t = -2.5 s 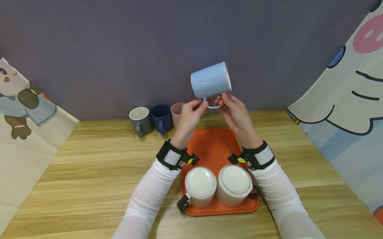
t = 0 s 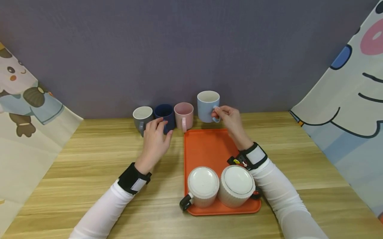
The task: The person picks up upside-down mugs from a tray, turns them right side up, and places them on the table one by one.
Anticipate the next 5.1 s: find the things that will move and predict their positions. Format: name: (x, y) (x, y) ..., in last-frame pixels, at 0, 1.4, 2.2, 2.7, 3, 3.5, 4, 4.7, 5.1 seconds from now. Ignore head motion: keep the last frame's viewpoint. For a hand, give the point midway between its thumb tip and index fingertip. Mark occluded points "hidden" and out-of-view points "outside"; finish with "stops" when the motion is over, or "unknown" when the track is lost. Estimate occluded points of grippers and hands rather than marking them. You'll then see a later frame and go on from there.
light blue mug: (208, 106) (205, 110) (203, 113) stops
left hand: (170, 127) (155, 135) (145, 135) (144, 135) (143, 134) (144, 135) (144, 135) (146, 134) (149, 132)
right hand: (216, 109) (210, 112) (207, 114) (206, 116) (205, 118) (205, 121) (205, 121) (205, 122) (208, 121)

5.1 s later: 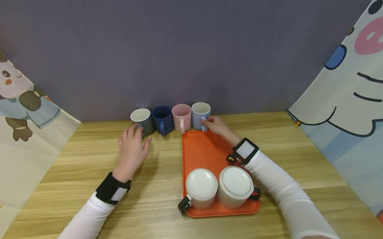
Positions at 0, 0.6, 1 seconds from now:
left hand: (147, 134) (154, 131) (161, 129)
right hand: (206, 122) (217, 118) (226, 124)

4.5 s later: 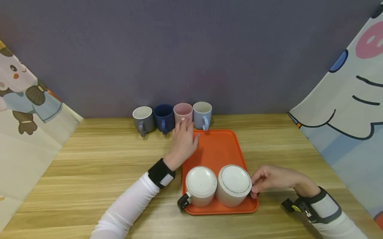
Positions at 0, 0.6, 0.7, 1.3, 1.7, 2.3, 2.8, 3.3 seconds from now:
white ribbed mug with black rim: (234, 185) (232, 183) (232, 182) (229, 159) (225, 149) (218, 131) (215, 119) (212, 112)
left hand: (198, 129) (196, 129) (196, 128) (194, 126) (194, 123) (194, 120) (197, 120) (202, 121)
right hand: (255, 194) (255, 190) (255, 189) (251, 166) (246, 154) (237, 135) (231, 123) (227, 114)

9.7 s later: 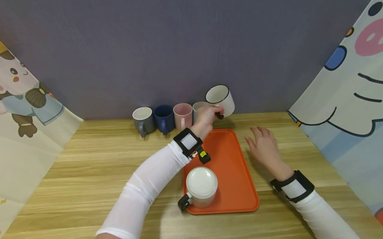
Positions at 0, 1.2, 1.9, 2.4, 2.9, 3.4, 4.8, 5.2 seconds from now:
white ribbed mug with black rim: (220, 101) (224, 110) (222, 112) stops
left hand: (225, 107) (232, 116) (230, 118) (230, 118) (233, 119) (222, 117) (196, 137) (198, 155)
right hand: (252, 133) (268, 141) (272, 143) (274, 143) (273, 143) (269, 140) (246, 134) (240, 133)

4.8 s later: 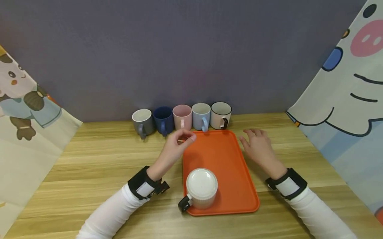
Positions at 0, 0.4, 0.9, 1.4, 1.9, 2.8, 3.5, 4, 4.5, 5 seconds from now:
white ribbed mug with small logo: (202, 188) (202, 188) (202, 188) (202, 188) (202, 188) (202, 186) (201, 163) (196, 141) (195, 124) (194, 109)
left hand: (196, 138) (199, 156) (195, 178) (188, 202) (189, 206) (188, 199) (190, 173) (187, 154) (188, 136) (191, 122)
right hand: (246, 135) (240, 134) (234, 135) (229, 135) (228, 135) (227, 133) (226, 129) (223, 126) (221, 129) (216, 129)

